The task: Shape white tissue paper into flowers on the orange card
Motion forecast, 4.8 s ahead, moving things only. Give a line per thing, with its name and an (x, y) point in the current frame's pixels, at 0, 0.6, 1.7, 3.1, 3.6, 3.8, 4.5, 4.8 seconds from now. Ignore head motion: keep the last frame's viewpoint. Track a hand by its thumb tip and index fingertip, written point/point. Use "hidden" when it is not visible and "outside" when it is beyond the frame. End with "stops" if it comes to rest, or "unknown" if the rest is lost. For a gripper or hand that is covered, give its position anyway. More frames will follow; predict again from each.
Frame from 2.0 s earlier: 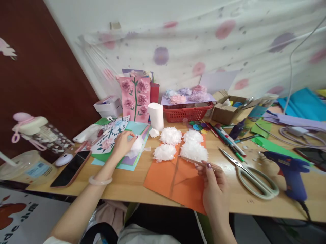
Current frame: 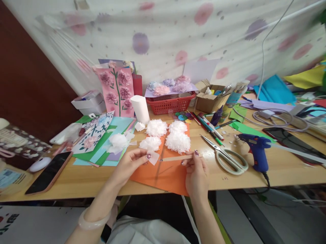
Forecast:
wooden craft stick: (181, 158) (178, 160) (179, 158) (175, 147) (179, 149) (177, 150) (175, 150) (180, 151)
small white tissue paper piece: (153, 158) (157, 159) (155, 158) (153, 147) (157, 144) (157, 144) hidden hidden
left hand: (151, 158)/(152, 155) (157, 161)/(160, 160) (156, 160)/(158, 160) (155, 148)/(154, 148) (156, 141)/(158, 145) (155, 141)/(157, 147) (152, 139)/(156, 139) (128, 140)/(128, 140)
right hand: (195, 151)/(187, 156) (192, 151)/(184, 156) (196, 151)/(187, 155) (182, 150)/(174, 147) (190, 150)/(181, 149) (186, 150)/(177, 149) (180, 151)/(172, 151) (188, 151)/(180, 151)

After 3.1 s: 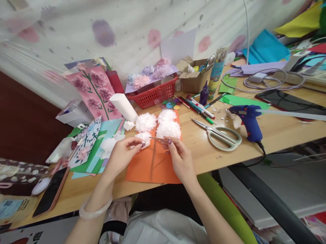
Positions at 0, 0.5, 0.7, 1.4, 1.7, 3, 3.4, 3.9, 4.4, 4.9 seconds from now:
small white tissue paper piece: (142, 144) (147, 139) (147, 139) hidden hidden hidden hidden hidden hidden hidden
left hand: (143, 144)/(144, 144) (145, 136)/(148, 140) (144, 137)/(148, 142) (140, 136)/(144, 135) (114, 143)/(116, 143) (114, 163)/(110, 169) (108, 166)/(113, 172) (118, 171)/(114, 174) (116, 177)/(113, 180) (126, 174)/(117, 177)
right hand: (169, 140)/(163, 139) (177, 138)/(169, 139) (174, 138)/(166, 140) (169, 141)/(162, 143) (175, 139)/(169, 141) (120, 171)/(118, 168) (115, 174)/(121, 176) (113, 183)/(126, 179) (112, 189)/(126, 190) (121, 178)/(121, 174)

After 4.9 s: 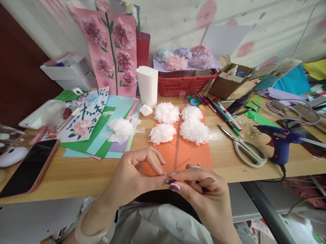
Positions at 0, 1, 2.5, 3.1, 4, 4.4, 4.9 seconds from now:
wooden craft stick: hidden (225, 167) (216, 159) (212, 163) stops
small white tissue paper piece: hidden hidden (140, 114) (179, 158) (182, 162) stops
left hand: (173, 178)/(160, 179) (105, 128)/(105, 124) (140, 112)/(138, 113) (176, 155)/(178, 153) (185, 164)/(184, 161) (181, 159)/(183, 160) (183, 157)/(185, 157)
right hand: (169, 182)/(170, 177) (242, 148)/(223, 163) (230, 142)/(211, 158) (220, 146)/(206, 161) (224, 146)/(209, 161) (231, 144)/(216, 160) (224, 146)/(209, 162)

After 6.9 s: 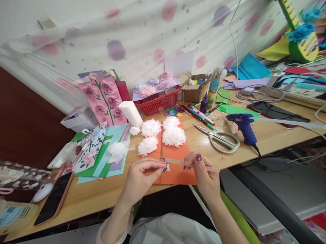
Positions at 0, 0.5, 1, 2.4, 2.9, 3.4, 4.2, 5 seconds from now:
wooden craft stick: (190, 165) (193, 159) (200, 157) (173, 162) (221, 141) (200, 151) (169, 166) (169, 165)
small white tissue paper piece: (167, 167) (177, 183) (173, 196) (139, 170) (124, 169) (136, 165) (147, 166) (150, 164)
left hand: (163, 167)/(167, 167) (175, 183)/(176, 184) (171, 190)/(165, 192) (133, 167)/(133, 165) (120, 168)/(120, 166) (132, 164)/(132, 165) (147, 170)/(145, 163) (150, 173)/(152, 169)
right hand: (196, 155)/(184, 167) (192, 157)/(182, 155) (202, 157)/(191, 158) (157, 167)/(170, 170) (202, 138)/(216, 148) unknown

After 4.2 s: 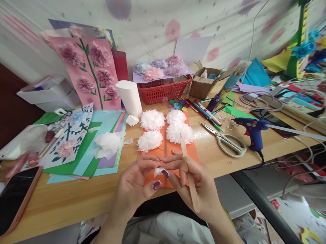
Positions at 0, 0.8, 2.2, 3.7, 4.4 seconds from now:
wooden craft stick: (190, 174) (192, 175) (219, 165) (185, 145) (178, 140)
small white tissue paper piece: (159, 172) (163, 169) (157, 156) (156, 141) hidden
left hand: (161, 179)/(158, 168) (161, 179)/(165, 176) (159, 157)/(151, 154) (157, 137)/(157, 141) (148, 143)/(150, 144)
right hand: (168, 173)/(184, 188) (170, 170)/(186, 182) (232, 158)/(195, 161) (182, 138)/(182, 151) (176, 134)/(178, 146)

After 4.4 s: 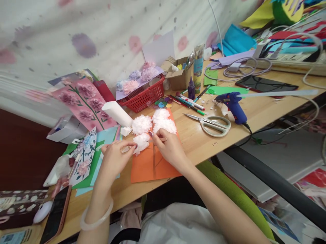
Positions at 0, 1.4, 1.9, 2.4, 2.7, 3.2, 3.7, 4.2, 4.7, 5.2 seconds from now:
wooden craft stick: (155, 138) (150, 157) (160, 156) (162, 146) (154, 159) (145, 197) (131, 198) (119, 199) (114, 216) (132, 172)
left hand: (135, 147)/(138, 147) (138, 160)/(140, 161) (89, 165)/(93, 167) (131, 162)/(134, 165) (125, 162)/(133, 168) (72, 182)/(87, 168) (64, 197)/(92, 183) unknown
right hand: (151, 133)/(157, 143) (147, 167)/(141, 155) (173, 142)/(158, 155) (168, 135)/(148, 144) (165, 140)/(143, 153) (121, 177)/(126, 171) (88, 192)/(95, 185) (89, 185)/(105, 185) (93, 185)/(100, 195) (138, 138)/(122, 158)

